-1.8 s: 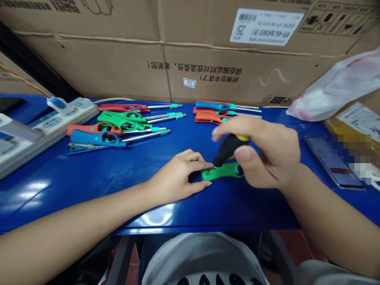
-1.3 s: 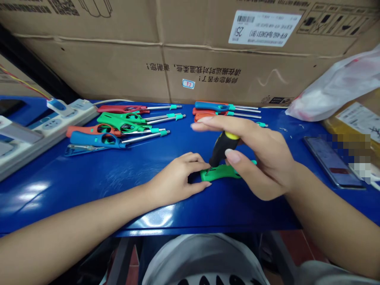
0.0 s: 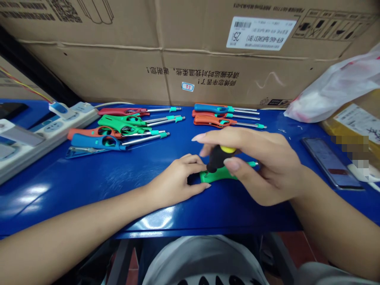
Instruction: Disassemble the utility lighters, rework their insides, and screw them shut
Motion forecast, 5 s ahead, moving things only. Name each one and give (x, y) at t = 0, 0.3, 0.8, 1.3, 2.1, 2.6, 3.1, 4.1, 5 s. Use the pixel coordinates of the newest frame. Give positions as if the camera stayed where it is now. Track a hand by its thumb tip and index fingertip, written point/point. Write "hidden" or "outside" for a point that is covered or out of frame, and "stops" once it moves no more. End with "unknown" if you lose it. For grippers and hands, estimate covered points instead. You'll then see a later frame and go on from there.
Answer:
green utility lighter: (220, 174) (217, 175) (220, 171) (220, 171) (211, 176) (221, 171) (219, 172) (217, 173) (217, 166)
black and yellow screwdriver: (218, 158) (219, 158) (218, 149) (220, 153) (222, 163) (222, 155) (219, 155) (219, 157) (269, 123)
left hand: (210, 184)/(212, 176) (210, 184)/(213, 176) (211, 184)/(213, 174) (211, 185)/(211, 178) (211, 184)/(215, 173) (211, 184)/(213, 174) (211, 185)/(212, 175) (211, 184)/(213, 176) (200, 179)/(209, 167)
right hand: (226, 161)/(199, 145) (216, 168)/(202, 147) (226, 156)/(201, 136) (226, 160)/(199, 138) (221, 169)/(203, 155) (229, 162)/(206, 152) (228, 161)/(199, 140) (223, 166)/(197, 143) (279, 82)/(268, 108)

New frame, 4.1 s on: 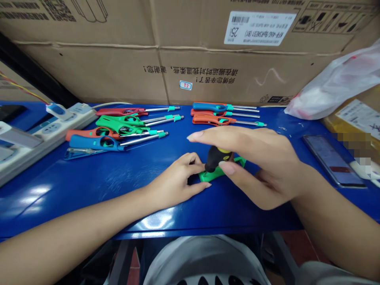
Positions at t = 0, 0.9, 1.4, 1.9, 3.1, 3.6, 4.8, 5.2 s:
green utility lighter: (216, 173) (216, 166) (207, 158) (208, 151) (215, 103) stops
black and yellow screwdriver: (216, 158) (280, 117) (235, 155) (234, 154) (251, 126) (255, 139) (233, 137) (233, 137)
orange lighter casing half: (208, 120) (208, 120) (208, 120) (208, 120) (207, 125) (212, 140) (209, 157) (223, 190)
metal nozzle tube with wired igniter: hidden hidden hidden hidden hidden hidden (241, 168) (230, 164)
left hand: (210, 183)/(212, 176) (199, 179)/(208, 166) (197, 163)/(203, 153) (194, 156)/(199, 152) (197, 102)/(208, 99) (208, 151)/(215, 125) (198, 157)/(195, 167) (200, 178)/(203, 174)
right hand: (221, 166)/(193, 144) (277, 78)/(266, 106) (222, 166)/(214, 155) (227, 154)/(222, 155) (246, 129)/(239, 128) (246, 146)/(241, 147) (235, 150)/(232, 158) (228, 168)/(227, 170)

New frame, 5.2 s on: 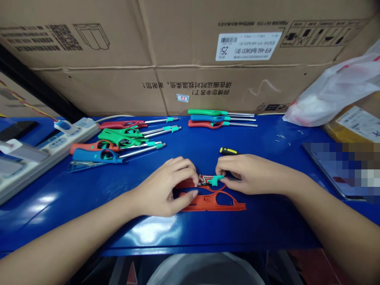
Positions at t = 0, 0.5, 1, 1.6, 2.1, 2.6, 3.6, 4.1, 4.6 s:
orange lighter casing half: (209, 203) (209, 203) (209, 203) (209, 203) (209, 203) (209, 203) (209, 203) (209, 203) (218, 202)
orange lighter casing half: (199, 184) (206, 181) (200, 160) stops
teal lighter trigger: (216, 180) (222, 171) (217, 177) (218, 188) stops
metal nozzle tube with wired igniter: (225, 176) (212, 171) (209, 179) (233, 173) (236, 169) (260, 166) (263, 166) (213, 179) (239, 170)
translucent lighter fuel tank: (198, 180) (193, 172) (195, 177) (196, 175) (191, 176) (191, 177) (192, 180) (187, 176) (197, 175)
left hand: (195, 191)/(198, 186) (193, 176)/(199, 172) (193, 178)/(198, 173) (195, 222)/(190, 204) (196, 179)/(195, 174) (197, 180)/(200, 173) (198, 182)/(204, 182) (195, 179)/(201, 178) (201, 193)/(200, 180)
right hand: (225, 180)/(223, 181) (228, 172)/(229, 173) (227, 174)/(227, 178) (246, 176)/(247, 179) (229, 170)/(224, 167) (211, 174)/(212, 177) (215, 176)/(218, 183) (216, 174)/(218, 178) (251, 163)/(251, 167)

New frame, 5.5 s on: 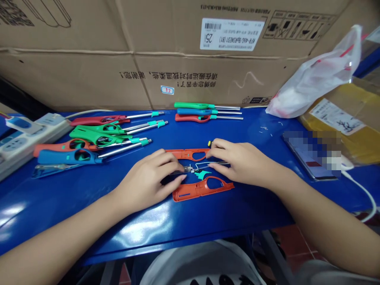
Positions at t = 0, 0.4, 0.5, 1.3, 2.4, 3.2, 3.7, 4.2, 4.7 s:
teal lighter trigger: (202, 174) (202, 174) (202, 174) (202, 174) (202, 174) (222, 172) (223, 170) (220, 170) (220, 170)
metal nozzle tube with wired igniter: (216, 163) (206, 164) (206, 163) (196, 164) (228, 161) (210, 159) (211, 159) (229, 159) (218, 174)
left hand: (182, 176)/(185, 174) (175, 169)/(179, 167) (175, 169)/(179, 166) (190, 198)/(189, 188) (186, 194)/(188, 181) (189, 170)/(192, 167) (196, 168)/(196, 165) (202, 161)/(204, 162) (202, 167)/(199, 164)
right hand: (212, 163)/(208, 159) (210, 161)/(212, 164) (210, 161)/(211, 163) (207, 174)/(202, 170) (229, 164)/(217, 165) (224, 175)/(220, 175) (224, 167)/(228, 175) (224, 161)/(223, 155) (231, 179)/(229, 185)

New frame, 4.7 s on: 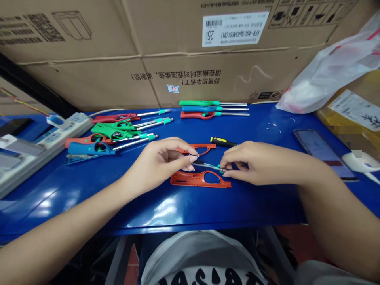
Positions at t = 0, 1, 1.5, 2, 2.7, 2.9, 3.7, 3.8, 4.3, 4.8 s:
orange lighter casing half: (199, 180) (199, 176) (199, 174) (200, 174) (205, 174) stops
metal nozzle tube with wired igniter: (216, 167) (221, 172) (224, 174) (223, 174) (221, 173) (221, 173) (212, 174) (220, 174) (218, 173) (229, 176)
left hand: (199, 159)/(197, 157) (190, 181)/(192, 168) (193, 179)/(198, 167) (192, 180)/(198, 171) (196, 188)/(202, 174) (198, 185)/(201, 180) (197, 174)/(203, 171) stops
right hand: (230, 173)/(228, 179) (229, 175)/(230, 179) (231, 173)/(236, 178) (233, 169)/(233, 178) (227, 173)/(228, 176) (219, 180)/(218, 179) (216, 177)/(220, 181) (220, 180)/(221, 181) (218, 181)/(216, 182) (221, 184)/(227, 189)

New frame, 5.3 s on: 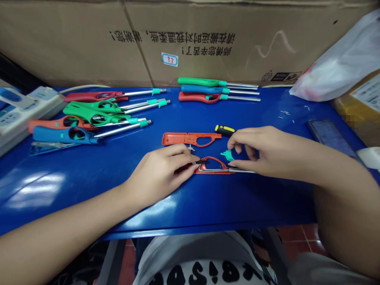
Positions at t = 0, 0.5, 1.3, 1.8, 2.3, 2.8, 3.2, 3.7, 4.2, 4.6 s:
orange lighter casing half: (208, 168) (205, 167) (205, 171) (205, 168) (206, 168) (204, 166) (202, 167) (201, 169) stops
teal lighter trigger: (227, 155) (220, 161) (218, 165) (230, 157) (234, 159) (234, 160) (213, 161) (208, 164) stops
metal nozzle tube with wired igniter: (236, 171) (221, 170) (233, 168) (225, 166) (227, 166) (225, 166) (229, 164) stops
left hand: (197, 165)/(201, 163) (197, 164)/(198, 163) (194, 167)/(196, 166) (193, 163)/(196, 161) (192, 167)/(194, 166) (193, 165)/(193, 165) (195, 165)/(196, 165) (198, 167)/(199, 166) (200, 168)/(201, 167) (200, 168)/(204, 167)
right hand: (232, 163)/(233, 155) (224, 164)/(218, 160) (220, 175)/(219, 165) (236, 161)/(231, 160) (239, 163)/(236, 166) (234, 163)/(228, 163) (218, 166)/(208, 165) (212, 169)/(204, 168) stops

